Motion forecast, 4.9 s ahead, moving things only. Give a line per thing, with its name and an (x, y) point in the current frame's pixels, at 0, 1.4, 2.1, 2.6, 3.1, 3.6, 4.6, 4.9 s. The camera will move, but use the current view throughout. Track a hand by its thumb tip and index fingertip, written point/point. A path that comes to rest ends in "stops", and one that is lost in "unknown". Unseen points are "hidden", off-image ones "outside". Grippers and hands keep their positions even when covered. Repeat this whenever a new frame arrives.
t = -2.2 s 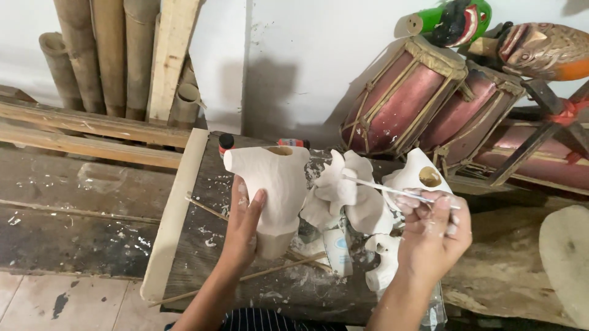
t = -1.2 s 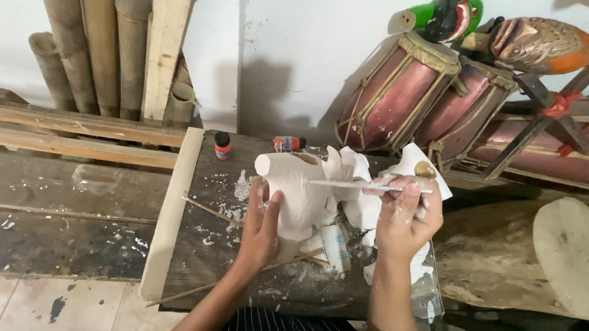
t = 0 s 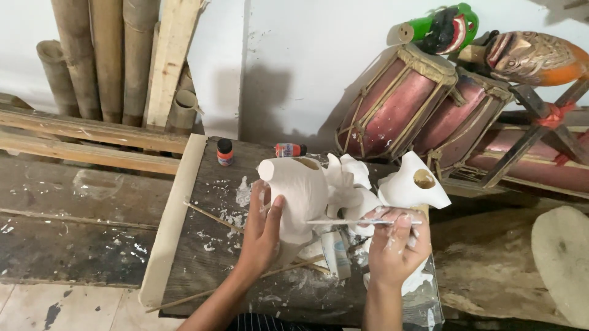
white-painted wooden puppet torso: (297, 202) (298, 205) (301, 200) (305, 197) (306, 192) (308, 194) (302, 191) (304, 193)
thin paintbrush: (363, 222) (369, 218) (377, 200) (369, 225) (373, 222) (379, 194) (383, 219) (383, 224)
left hand: (277, 201)/(266, 178) (278, 201)/(261, 183) (280, 197)/(268, 179) (285, 191)/(270, 174) (287, 189)/(285, 167) (290, 189)/(287, 168) (283, 184)/(270, 165) (285, 186)/(270, 168)
right hand: (405, 218)/(390, 221) (420, 216)/(403, 219) (431, 203)/(413, 205) (422, 227)/(406, 229) (416, 228)/(401, 223) (425, 204)/(409, 203) (425, 230)/(410, 231) (426, 237)/(408, 235)

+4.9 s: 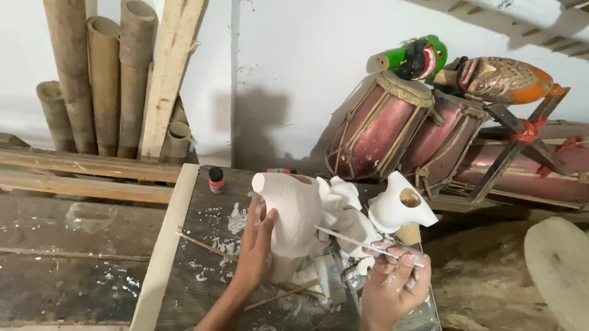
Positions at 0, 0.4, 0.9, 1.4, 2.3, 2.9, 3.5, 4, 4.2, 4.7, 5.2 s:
white-painted wooden puppet torso: (291, 219) (291, 219) (290, 217) (294, 221) (299, 223) (300, 225) (301, 229) (301, 229) (301, 231) (303, 232) (297, 230)
thin paintbrush: (369, 246) (357, 253) (350, 256) (363, 236) (360, 245) (367, 210) (363, 211) (369, 228) (364, 221) (372, 236) (372, 233)
left hand: (271, 213)/(258, 195) (270, 214)/(259, 198) (268, 212)/(257, 198) (272, 216)/(263, 198) (283, 219)/(272, 197) (282, 220)/(265, 201) (285, 226)/(269, 203) (283, 230)/(275, 202) (283, 231)/(274, 203) (284, 233)/(279, 207) (279, 225)/(267, 209)
right hand: (411, 257)/(394, 256) (399, 258)/(384, 259) (391, 257)/(376, 261) (406, 247)/(391, 243) (396, 254)/(384, 250) (417, 223)/(398, 220) (412, 222)/(396, 220) (413, 239)/(407, 240) (408, 235)/(398, 236) (422, 251)/(406, 250) (424, 246)/(412, 245)

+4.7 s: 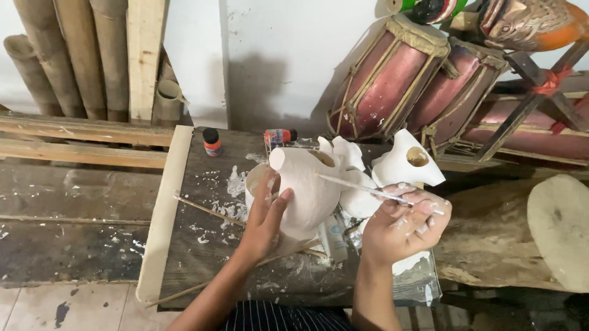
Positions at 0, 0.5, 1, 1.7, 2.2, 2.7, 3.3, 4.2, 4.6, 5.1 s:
white-painted wooden puppet torso: (306, 191) (300, 190) (296, 187) (300, 192) (299, 189) (299, 191) (305, 191) (304, 197) (299, 194) (253, 182)
thin paintbrush: (379, 193) (379, 190) (364, 214) (371, 212) (367, 204) (368, 201) (377, 198) (375, 192) (381, 180) (317, 160)
left hand: (287, 192)/(280, 166) (281, 184)/(268, 169) (276, 187)/(267, 165) (278, 183)/(286, 160) (277, 182)/(287, 163) (278, 184)/(285, 162) (295, 170)/(284, 153) (288, 195)/(269, 175) (279, 187)/(265, 170) (228, 170)/(224, 149)
right hand: (432, 208)/(415, 207) (434, 203)/(421, 202) (419, 218)/(396, 224) (422, 218)/(394, 228) (415, 213)/(393, 218) (416, 210)/(397, 213) (429, 210)/(412, 210) (435, 211)/(417, 207) (439, 200)/(420, 194) (338, 154)/(326, 155)

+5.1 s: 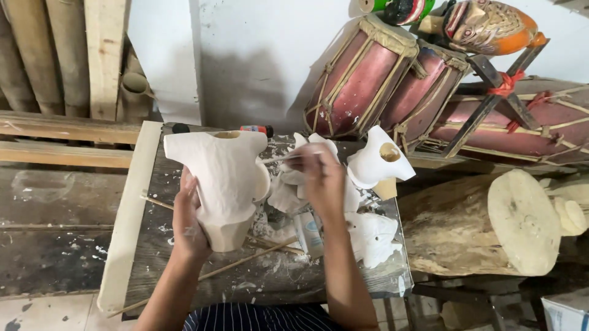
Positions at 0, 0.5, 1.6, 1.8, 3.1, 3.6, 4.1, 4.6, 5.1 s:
white-painted wooden puppet torso: (223, 181) (235, 184) (241, 182) (239, 182) (246, 184) (254, 185) (259, 186) stops
thin paintbrush: (290, 158) hidden (314, 162) (351, 167) (323, 166) (327, 162) (333, 158) stops
left hand: (194, 168)/(191, 147) (208, 184)/(213, 156) (212, 163)/(213, 146) (210, 165)/(214, 148) (213, 169)/(229, 157) (224, 170)/(237, 150) (228, 171)/(241, 148) (231, 175)/(240, 150) (232, 177)/(238, 152)
right hand: (311, 152)/(299, 152) (259, 169)/(259, 164) (325, 156)/(315, 156) (391, 172)/(378, 171) (368, 164)/(353, 166) (375, 162)/(359, 166) (381, 162)/(365, 166) (387, 161)/(372, 165) (389, 165)/(372, 168)

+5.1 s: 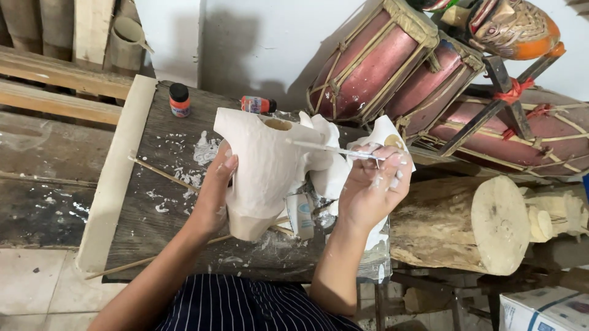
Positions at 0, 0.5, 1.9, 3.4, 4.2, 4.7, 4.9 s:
white-painted wooden puppet torso: (262, 168) (260, 168) (259, 170) (266, 179) (270, 187) stops
thin paintbrush: (342, 151) (339, 162) (344, 164) (358, 176) (356, 189) (344, 171) (347, 186)
left hand: (238, 154)/(243, 126) (229, 147)/(241, 124) (227, 134)/(249, 127) (241, 178)/(253, 142) (252, 176)/(249, 184) (258, 178)/(251, 189) (256, 179)/(248, 190)
right hand: (400, 162)/(382, 162) (390, 173)/(375, 175) (394, 167)/(376, 168) (416, 185)/(396, 190) (419, 200)/(399, 200) (407, 175)/(391, 177) (411, 183)/(394, 187)

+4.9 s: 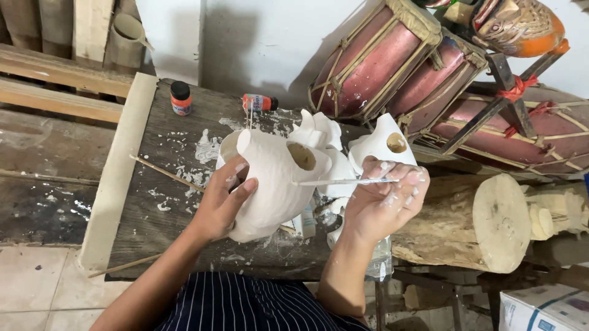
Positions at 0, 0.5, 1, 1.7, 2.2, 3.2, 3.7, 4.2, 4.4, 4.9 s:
white-painted wooden puppet torso: (276, 184) (275, 183) (271, 182) (266, 168) (250, 170) (178, 169) (160, 174) (91, 137) (79, 124) (83, 116)
thin paintbrush: (352, 182) (346, 181) (339, 158) (320, 186) (344, 135) (248, 131) stops
thin bamboo stick: (154, 257) (154, 257) (154, 257) (154, 257) (154, 257) (194, 259) (230, 234) (232, 214) (228, 210) (229, 206)
left hand: (261, 175)/(252, 186) (259, 172)/(249, 187) (255, 167)/(259, 178) (238, 159)/(243, 141) (223, 151)/(235, 132) (123, 171)/(151, 145) (89, 165)/(151, 137) outside/(62, 92) outside/(3, 93) outside/(3, 91)
right hand: (416, 180)/(398, 183) (409, 187)/(391, 185) (400, 174)/(387, 169) (380, 192)/(364, 190) (396, 146)/(376, 147) (249, 242)/(241, 233) (256, 228)/(253, 223) (301, 219)/(299, 212) (313, 220)/(304, 213) (315, 224)/(311, 224)

